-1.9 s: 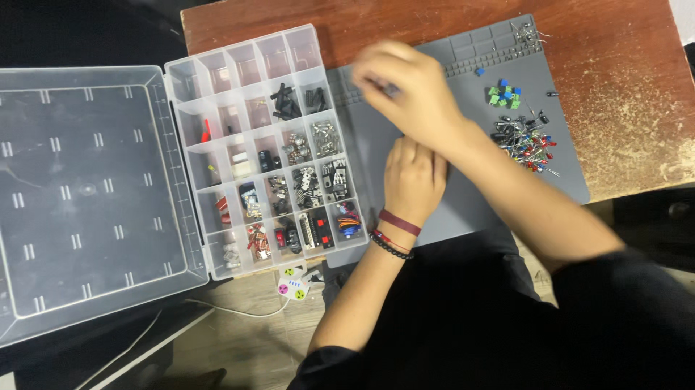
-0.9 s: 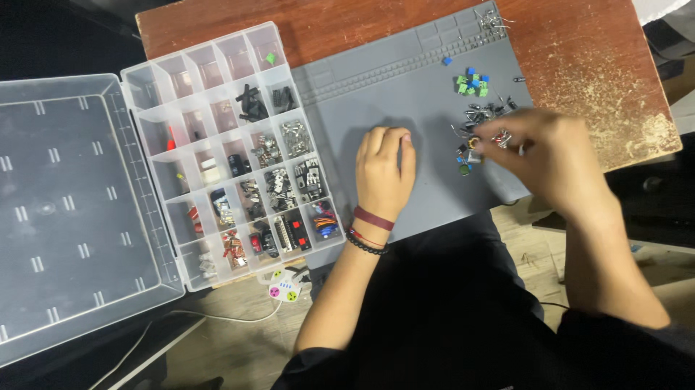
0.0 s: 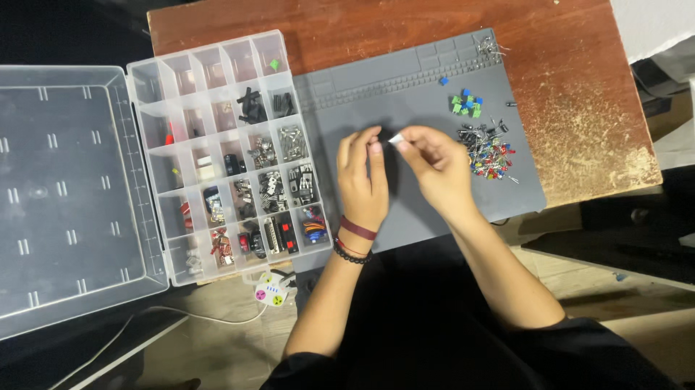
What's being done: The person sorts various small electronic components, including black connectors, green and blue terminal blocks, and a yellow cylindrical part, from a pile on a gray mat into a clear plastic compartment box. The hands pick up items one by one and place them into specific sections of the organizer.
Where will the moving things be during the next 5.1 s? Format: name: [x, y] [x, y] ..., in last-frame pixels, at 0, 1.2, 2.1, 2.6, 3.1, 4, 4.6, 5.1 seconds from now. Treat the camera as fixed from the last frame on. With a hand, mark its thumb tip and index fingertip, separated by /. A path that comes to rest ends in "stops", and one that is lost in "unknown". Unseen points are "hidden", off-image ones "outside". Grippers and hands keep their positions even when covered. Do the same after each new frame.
small silver battery with yellow end: [396, 140] [394, 140] [393, 143] [388, 144] [394, 146] [392, 152] stops
left hand: [373, 145]/[379, 130] [385, 144]/[387, 135] [382, 148]/[385, 140] [373, 144]/[377, 143] [381, 146]/[384, 142] [380, 145]/[385, 144] [372, 144]/[378, 149] [369, 143]/[375, 151]
right hand: [396, 142]/[396, 133] [394, 144]/[398, 133] [389, 147]/[387, 129] [391, 151]/[392, 135] [399, 149]/[401, 134] [398, 148]/[393, 143] [393, 152]/[389, 150] [381, 162]/[391, 140]

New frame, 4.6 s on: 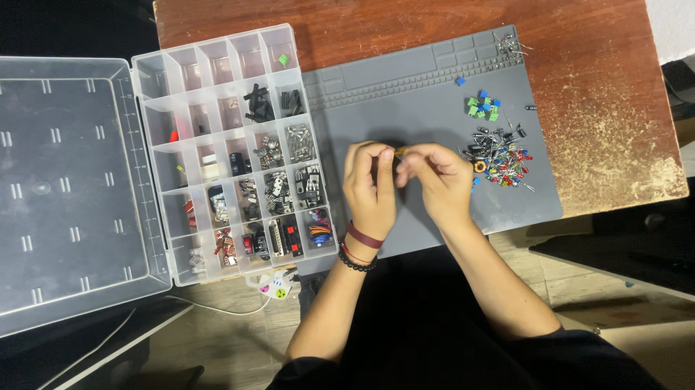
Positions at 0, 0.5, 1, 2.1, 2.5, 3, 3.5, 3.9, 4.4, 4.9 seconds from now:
right hand: [405, 155]/[401, 152] [392, 165]/[404, 142] [399, 156]/[398, 145] [397, 161]/[409, 133] [399, 154]/[402, 139] [404, 152]/[397, 147] [401, 160]/[415, 135] [397, 160]/[400, 146] [415, 148]/[406, 159] [405, 155]/[397, 147]

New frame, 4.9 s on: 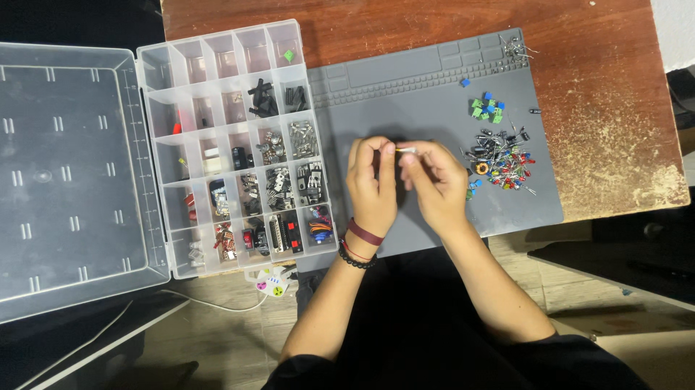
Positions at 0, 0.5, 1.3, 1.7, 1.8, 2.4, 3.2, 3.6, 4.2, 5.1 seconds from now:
small silver battery with yellow end: [405, 149] [403, 151] [411, 149] [403, 154] [401, 154] [405, 151] [413, 149] [412, 149] [425, 141] [424, 142]
left hand: [387, 144]/[391, 147] [385, 143]/[388, 146] [388, 146]/[395, 148] [383, 145]/[389, 149] [380, 145]/[387, 148] [382, 145]/[389, 150] [387, 146]/[395, 150] [388, 146]/[397, 147] [412, 151]/[416, 142] [411, 151]/[416, 144]
right hand: [408, 153]/[401, 145] [397, 161]/[403, 140] [412, 155]/[413, 147] [401, 163]/[410, 145] [398, 163]/[405, 146] [398, 163]/[406, 139] [415, 151]/[412, 144] [418, 149]/[411, 148] [433, 142]/[427, 143] [430, 140]/[426, 145]

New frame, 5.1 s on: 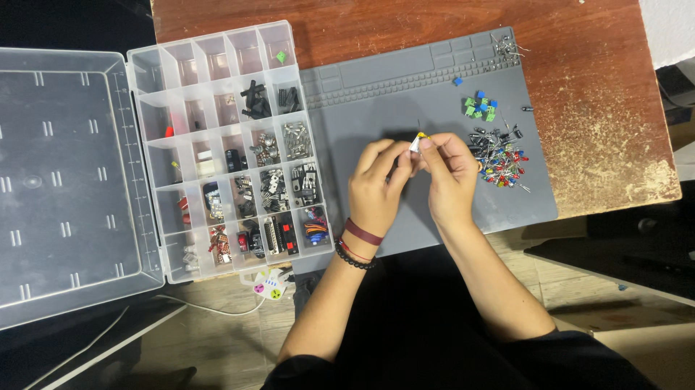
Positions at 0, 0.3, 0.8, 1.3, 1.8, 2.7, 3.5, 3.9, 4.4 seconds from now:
small silver battery with yellow end: [417, 142] [416, 141] [410, 141] [411, 145] [417, 146] [420, 144] [277, 180] [198, 200] [213, 214]
left hand: [404, 152]/[409, 144] [404, 150]/[408, 142] [394, 147]/[400, 145] [399, 149]/[402, 143] [416, 157]/[411, 140] [413, 154]/[411, 145] [396, 151]/[398, 152] [402, 155]/[403, 156] [398, 153]/[399, 160]
right hand: [423, 140]/[419, 145] [422, 140]/[415, 139] [414, 145]/[408, 131] [418, 147]/[413, 141] [426, 143]/[419, 149] [425, 144]/[434, 134] [221, 219]/[218, 214] [199, 213]/[197, 202] [365, 177]/[364, 169]

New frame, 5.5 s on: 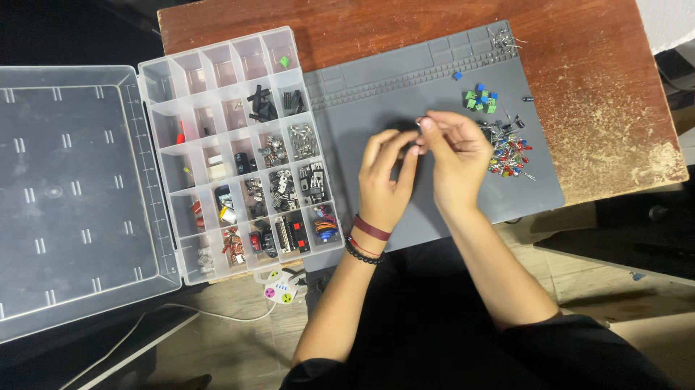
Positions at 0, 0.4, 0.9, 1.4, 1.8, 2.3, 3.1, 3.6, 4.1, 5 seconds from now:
small black and metal connector: [420, 122] [417, 136] [406, 137] [401, 140] [396, 142] [406, 135] [393, 139] [406, 139] stops
left hand: [412, 147]/[416, 130] [414, 145]/[412, 133] [405, 144]/[406, 125] [397, 141]/[398, 133] [387, 140]/[395, 137] [400, 144]/[401, 125] [385, 141]/[397, 136] [391, 145]/[404, 135] [405, 144]/[405, 129] [390, 141]/[394, 126]
right hand: [425, 122]/[429, 114] [421, 131]/[422, 134] [413, 130]/[407, 140] [403, 139]/[398, 129] [397, 146]/[397, 131] [408, 139]/[409, 131] [395, 144]/[394, 129] [399, 144]/[400, 128] [408, 138]/[404, 137] [410, 138]/[406, 136]

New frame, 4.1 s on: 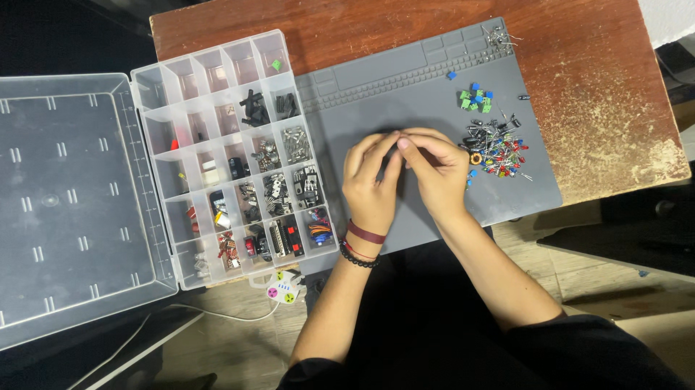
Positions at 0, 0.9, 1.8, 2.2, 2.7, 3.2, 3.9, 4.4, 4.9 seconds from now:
small black and metal connector: [396, 141] [395, 140] hidden hidden [305, 203] hidden hidden hidden hidden
small round green component: [463, 185] [463, 185] [463, 185] [463, 185] [463, 185] [464, 186] [396, 144] [387, 150] [393, 152]
left hand: [397, 147]/[397, 132] [382, 144]/[384, 129] [370, 146]/[381, 166] [372, 148]/[379, 164] [380, 147]/[383, 172] [387, 146]/[393, 166] [390, 150]/[393, 158] [373, 146]/[381, 164] [381, 148]/[388, 169]
right hand: [400, 140]/[397, 140] [402, 140]/[399, 138] [389, 150]/[386, 142] [310, 212]/[308, 204] [316, 221]/[298, 211] [459, 196]/[465, 185] [407, 141]/[394, 142] [384, 152]/[379, 148] [394, 153]/[393, 154]

